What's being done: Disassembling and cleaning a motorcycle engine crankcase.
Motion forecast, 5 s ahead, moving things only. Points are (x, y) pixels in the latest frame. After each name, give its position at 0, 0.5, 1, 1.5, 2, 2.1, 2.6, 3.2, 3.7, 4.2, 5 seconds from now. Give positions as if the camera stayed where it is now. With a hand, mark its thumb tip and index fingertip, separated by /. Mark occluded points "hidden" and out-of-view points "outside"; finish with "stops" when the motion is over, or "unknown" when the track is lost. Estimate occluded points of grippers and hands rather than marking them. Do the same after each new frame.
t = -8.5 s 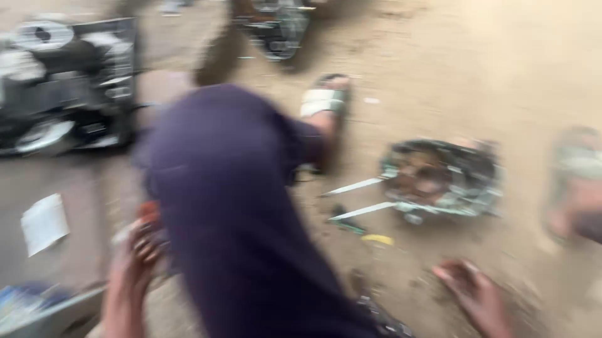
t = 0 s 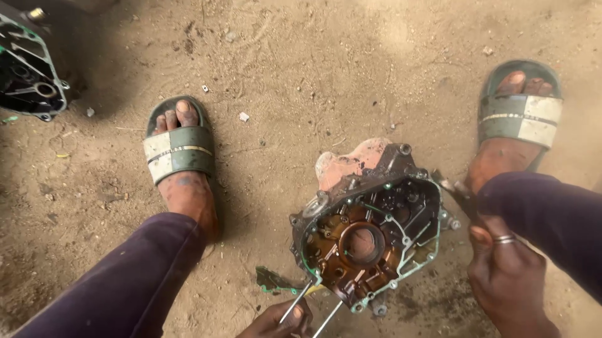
open-ended steel wrench: (470, 212) (426, 229) (417, 226) (428, 222) (418, 218) (412, 226) (374, 246) (403, 220) (410, 236) (407, 222) (405, 224)
right hand: (467, 229)/(470, 219) (427, 261)/(431, 253) (429, 255)/(434, 248) (434, 254)/(423, 274) (423, 251)/(413, 273) (421, 252)/(415, 279) (392, 265)/(387, 282) (410, 256)/(413, 248) (416, 259)/(414, 253) (413, 249)/(408, 254) (416, 248)/(416, 281)

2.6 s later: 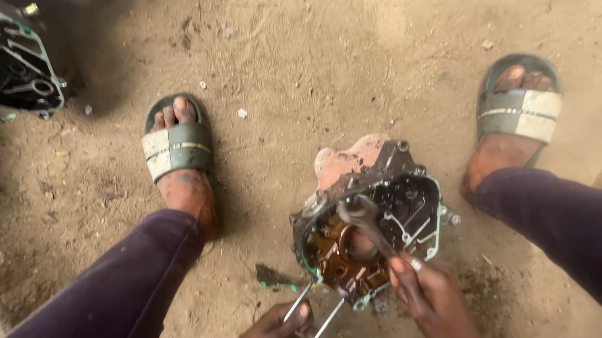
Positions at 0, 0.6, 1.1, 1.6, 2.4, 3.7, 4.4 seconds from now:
open-ended steel wrench: (384, 246) (414, 221) (422, 237) (419, 223) (416, 225) (419, 230) (441, 217)
left hand: (181, 151)/(173, 125) (188, 170)/(182, 148) (189, 171)/(184, 150) (192, 171)/(188, 152) (194, 167)/(190, 149) (196, 176)/(193, 159) (199, 176)/(196, 161)
right hand: (403, 266)/(397, 283) (421, 257)/(425, 249) (427, 261)/(425, 254) (425, 250)/(419, 256) (428, 250)/(426, 283) (431, 248)/(427, 275) (457, 236)/(439, 265)

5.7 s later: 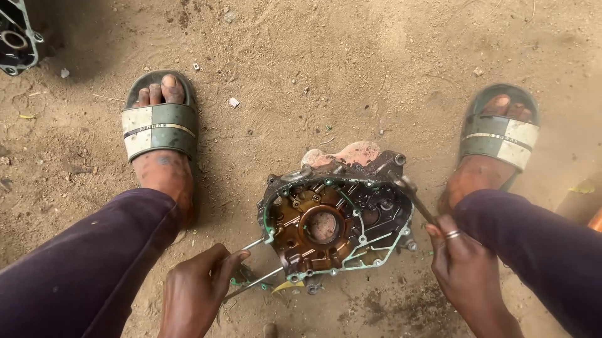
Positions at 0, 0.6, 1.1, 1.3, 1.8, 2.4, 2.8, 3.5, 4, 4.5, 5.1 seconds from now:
crankcase half with two long studs: (337, 219) (333, 219) (335, 219) (335, 217) (336, 216) (340, 215) (341, 213) (338, 212) (346, 216) (350, 219) (356, 215)
open-ended steel wrench: (426, 214) (427, 221) (450, 226) (433, 203) (408, 193) (412, 219) (401, 233) (411, 225) (385, 224) (384, 223) (384, 236)
left hand: (171, 163)/(167, 148) (228, 237)/(216, 238) (234, 240)/(219, 239) (235, 240)/(222, 235) (236, 238)/(225, 231) (236, 244)/(229, 237) (239, 247)/(234, 245) (233, 248)/(231, 243) (247, 263)/(249, 263) (260, 274)/(257, 276) (266, 277)/(262, 274)
right hand: (438, 234)/(439, 226) (438, 241)/(442, 231) (443, 237)/(442, 233) (418, 221)/(420, 205) (406, 208)/(410, 193) (414, 247)/(412, 243) (407, 257)/(403, 243) (411, 253)/(414, 223) (397, 256)/(398, 230) (392, 254)/(395, 235) (389, 254)/(390, 252)

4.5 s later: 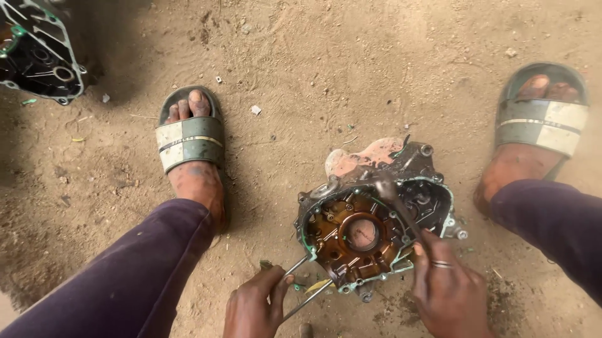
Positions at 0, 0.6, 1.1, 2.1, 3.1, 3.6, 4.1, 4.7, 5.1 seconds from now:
open-ended steel wrench: (410, 225) (412, 239) (439, 237) (425, 184) (409, 175) (360, 270) (392, 255) (409, 206) (310, 219)
long dark-green gasket strip: hidden hidden hidden (380, 205) (333, 107) (306, 51) stops
left hand: (287, 276)/(284, 278) (292, 280)/(290, 276) (302, 287)/(303, 286) (307, 293)/(306, 289) (298, 287)/(295, 282) (303, 319)/(303, 315) (273, 298)/(292, 317) (285, 300)/(295, 328) (294, 304)/(300, 333)
right hand: (421, 257)/(423, 237) (418, 257)/(419, 255) (421, 266)/(428, 268) (398, 211)/(398, 217) (385, 237)/(386, 233) (391, 291)/(390, 267) (399, 270)/(402, 249) (397, 232)/(400, 223) (354, 214)/(319, 202)

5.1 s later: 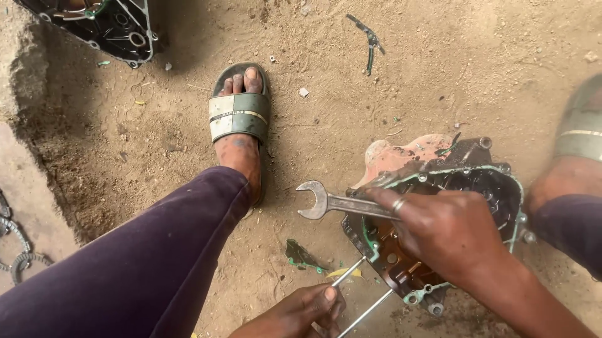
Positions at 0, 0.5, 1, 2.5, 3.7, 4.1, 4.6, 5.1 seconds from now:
crankcase half with two long studs: (433, 223) (425, 222) (428, 219) (399, 202) (392, 201) (402, 203) (411, 203) (410, 205)
open-ended steel wrench: (357, 206) (359, 203) (351, 204) (379, 265) (366, 208) (398, 204) (365, 190) (347, 235)
left hand: (331, 285)/(333, 313) (330, 283)/(330, 313) (335, 284)/(336, 315) (312, 298)/(315, 310) (305, 291)/(311, 302) (313, 293)/(319, 303) (326, 313)/(331, 298) (326, 309)/(331, 305)
right hand: (404, 206)/(369, 190) (407, 202)/(374, 187) (392, 211)/(371, 194) (425, 294)/(409, 255) (407, 241)/(407, 215) (405, 227)/(409, 205) (336, 228)/(350, 217) (353, 267)/(358, 263)

